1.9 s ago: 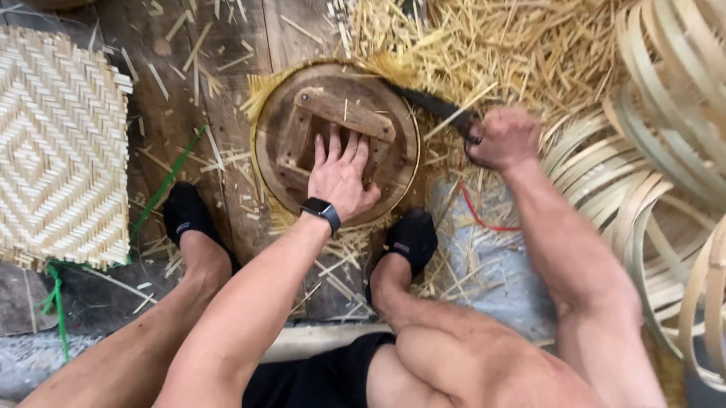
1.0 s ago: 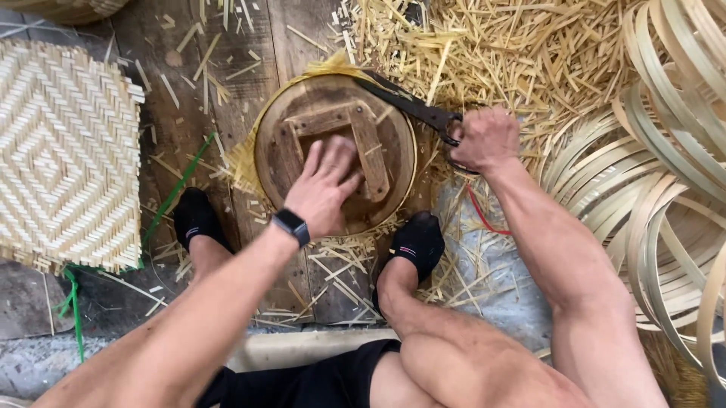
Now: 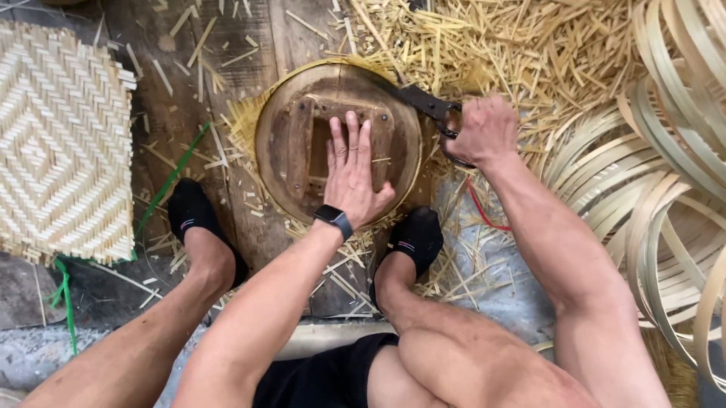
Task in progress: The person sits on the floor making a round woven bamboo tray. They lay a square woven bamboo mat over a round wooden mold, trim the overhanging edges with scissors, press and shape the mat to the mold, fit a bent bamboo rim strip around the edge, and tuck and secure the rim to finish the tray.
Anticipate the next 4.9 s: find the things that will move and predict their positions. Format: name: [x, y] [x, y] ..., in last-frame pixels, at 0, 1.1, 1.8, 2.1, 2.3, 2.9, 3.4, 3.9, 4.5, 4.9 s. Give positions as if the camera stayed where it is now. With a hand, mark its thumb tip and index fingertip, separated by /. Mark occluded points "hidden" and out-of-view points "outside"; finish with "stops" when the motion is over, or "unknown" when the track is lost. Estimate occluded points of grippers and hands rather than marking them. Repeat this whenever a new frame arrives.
black scissors: [431, 105] [409, 102] [436, 114] [424, 135] [430, 133] [447, 120] [431, 115] [482, 85] [491, 78] [491, 78]
round wooden mold: [338, 143] [322, 149] [333, 150] [332, 159] [332, 153] [336, 155] [327, 158] [324, 150] [338, 158] [337, 159]
round woven bamboo tray: [337, 142] [322, 147] [332, 150] [331, 158] [331, 153] [335, 156] [325, 158] [321, 151] [336, 153] [337, 155]
left hand: [386, 186]/[361, 119] [379, 176]/[335, 134] [367, 210]/[359, 153] [367, 212]/[363, 160] [368, 211]/[364, 159] [348, 226]/[364, 174] [323, 231]/[352, 185] [342, 219]/[348, 192] [410, 89]/[395, 80] [406, 87]/[394, 73]
right hand: [449, 128]/[472, 126] [441, 129]/[454, 118] [462, 125]/[478, 134] [440, 166]/[463, 145] [453, 151]/[467, 156] [470, 131]/[486, 145] [457, 131]/[477, 133] [470, 131]/[513, 113] [420, 138]/[424, 139] [424, 136]/[426, 140]

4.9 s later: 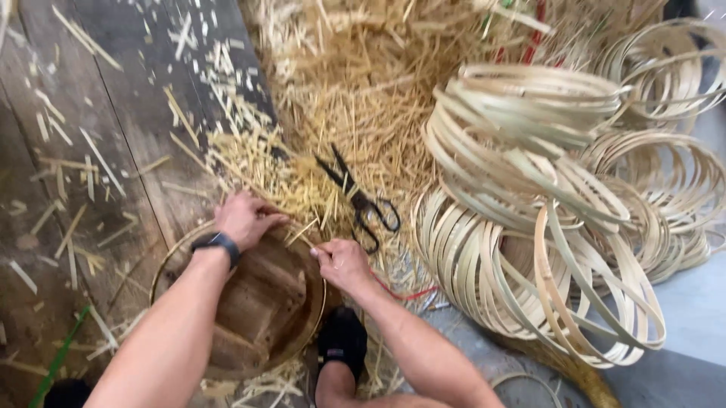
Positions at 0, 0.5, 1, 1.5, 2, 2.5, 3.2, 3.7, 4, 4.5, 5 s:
round wooden mold: [240, 297] [246, 295] [262, 274] [242, 248] [234, 244] [290, 246] [240, 251] [219, 265] stops
round woven bamboo tray: [238, 295] [245, 297] [254, 282] [229, 259] [221, 261] [197, 210] hidden hidden hidden hidden hidden
square woven bamboo mat: outside outside outside outside outside outside outside outside [209, 320] [218, 272] [182, 286]
left hand: [284, 219]/[271, 210] [184, 260]/[175, 261] [180, 318]/[177, 320] [213, 337]/[209, 337] [198, 327]/[196, 320] [214, 281]/[224, 277] [144, 294]/[134, 291] outside [241, 401]/[257, 376] [155, 323]/[139, 321] [137, 333]/[114, 334]
right hand: [315, 250]/[318, 252] [321, 274]/[326, 276] [329, 279]/[333, 282] [309, 270]/[315, 271] [208, 310]/[214, 262] [301, 311]/[292, 264] [295, 259]/[301, 256] [315, 249]/[309, 251] [309, 250]/[308, 250] [334, 236]/[330, 244] [229, 330]/[205, 289]

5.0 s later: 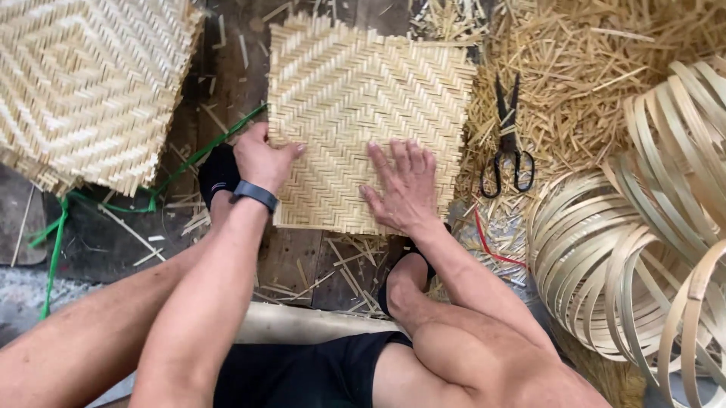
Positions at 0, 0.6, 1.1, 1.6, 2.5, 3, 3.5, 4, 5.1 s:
square woven bamboo mat: [365, 127] [368, 122] [391, 131] [375, 139] [370, 153] stops
bamboo rim hoop: hidden hidden hidden hidden hidden [480, 68] [395, 133] [375, 130] [367, 135]
left hand: [301, 146]/[286, 136] [317, 151]/[310, 155] [343, 169]/[335, 174] [299, 150]/[289, 138] [241, 120]/[207, 99] [300, 22]/[342, 37] [277, 85]/[298, 102] [279, 88]/[291, 99] [291, 120]/[285, 111]
right hand: [363, 189]/[371, 143] [370, 188]/[379, 149] [367, 190]/[374, 149] [370, 198]/[383, 158] outside [519, 184]/[498, 186] [529, 91]/[506, 123] [470, 138]/[479, 127] [445, 145]/[447, 143]

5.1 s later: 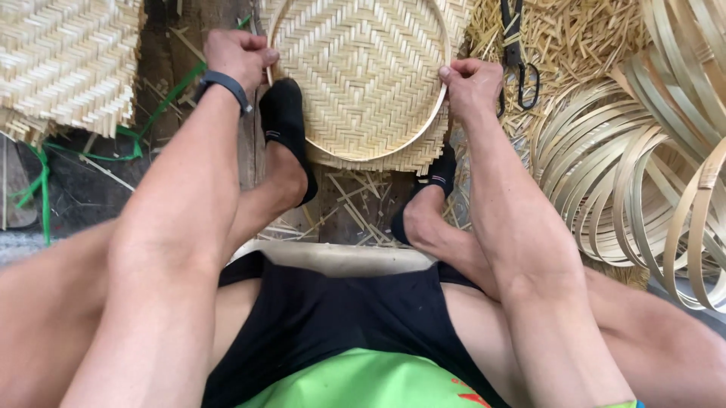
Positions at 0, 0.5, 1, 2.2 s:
square woven bamboo mat: [361, 66] [361, 66] [363, 48] [360, 78]
bamboo rim hoop: [358, 66] [362, 71] [361, 72] [355, 95]
left hand: [273, 55]/[266, 45] [276, 54]/[270, 43] outside outside/[348, 10]
right hand: [444, 68]/[446, 67] [449, 79]/[452, 77] [311, 160]/[321, 112] [435, 30]/[421, 64]

